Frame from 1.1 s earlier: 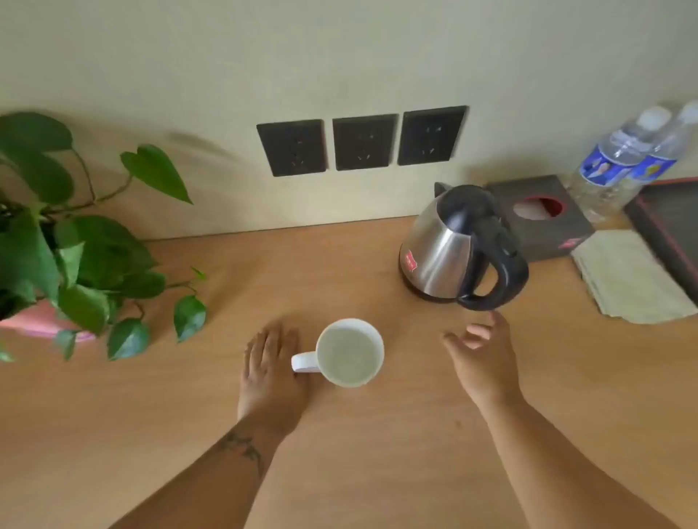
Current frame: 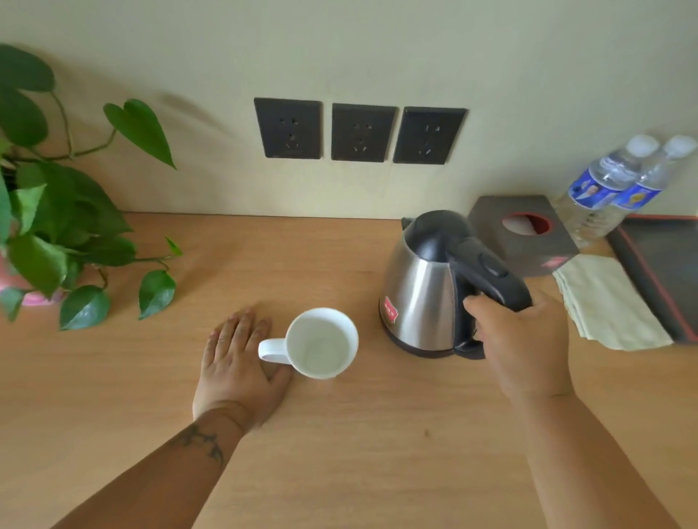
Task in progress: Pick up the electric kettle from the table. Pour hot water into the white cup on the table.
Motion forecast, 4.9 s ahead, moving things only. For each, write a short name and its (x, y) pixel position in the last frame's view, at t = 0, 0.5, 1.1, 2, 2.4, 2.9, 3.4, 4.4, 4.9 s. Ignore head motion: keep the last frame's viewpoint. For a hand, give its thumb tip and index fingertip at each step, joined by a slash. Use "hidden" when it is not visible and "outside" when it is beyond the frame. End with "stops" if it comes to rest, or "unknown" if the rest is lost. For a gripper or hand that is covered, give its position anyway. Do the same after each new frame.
stainless steel electric kettle: (438, 287) (437, 353) (428, 390) (437, 416) (442, 412) (433, 411) (434, 399) (443, 405) (448, 405)
left hand: (291, 358)/(262, 317) (295, 356)/(263, 313) (293, 356)/(259, 315) (294, 356)/(258, 316) (293, 355)/(255, 312) (296, 366)/(261, 316) (297, 375)/(262, 318) stops
right hand: (473, 309)/(483, 320) (494, 362)/(497, 367) (473, 391)/(468, 371) (461, 398)/(465, 406) (464, 392)/(481, 398) (445, 389)/(462, 411) (454, 378)/(481, 382) (456, 381)/(481, 379) (460, 381)/(483, 373)

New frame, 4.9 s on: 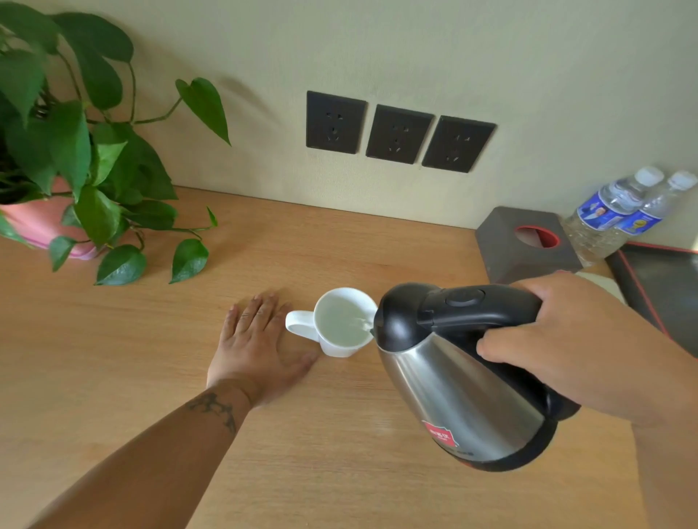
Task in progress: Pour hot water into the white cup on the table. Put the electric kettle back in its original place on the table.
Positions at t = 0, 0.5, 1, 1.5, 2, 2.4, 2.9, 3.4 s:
stainless steel electric kettle: (466, 375) (450, 368) (443, 323) (431, 266) (434, 249) (431, 246) (431, 239) (432, 227)
right hand: (485, 348)/(506, 342) (497, 360)/(538, 360) (503, 354)/(529, 368) (451, 294)/(454, 299) (447, 273)/(451, 279) (446, 269)/(448, 276) (467, 258)/(472, 250) (480, 257)/(503, 227)

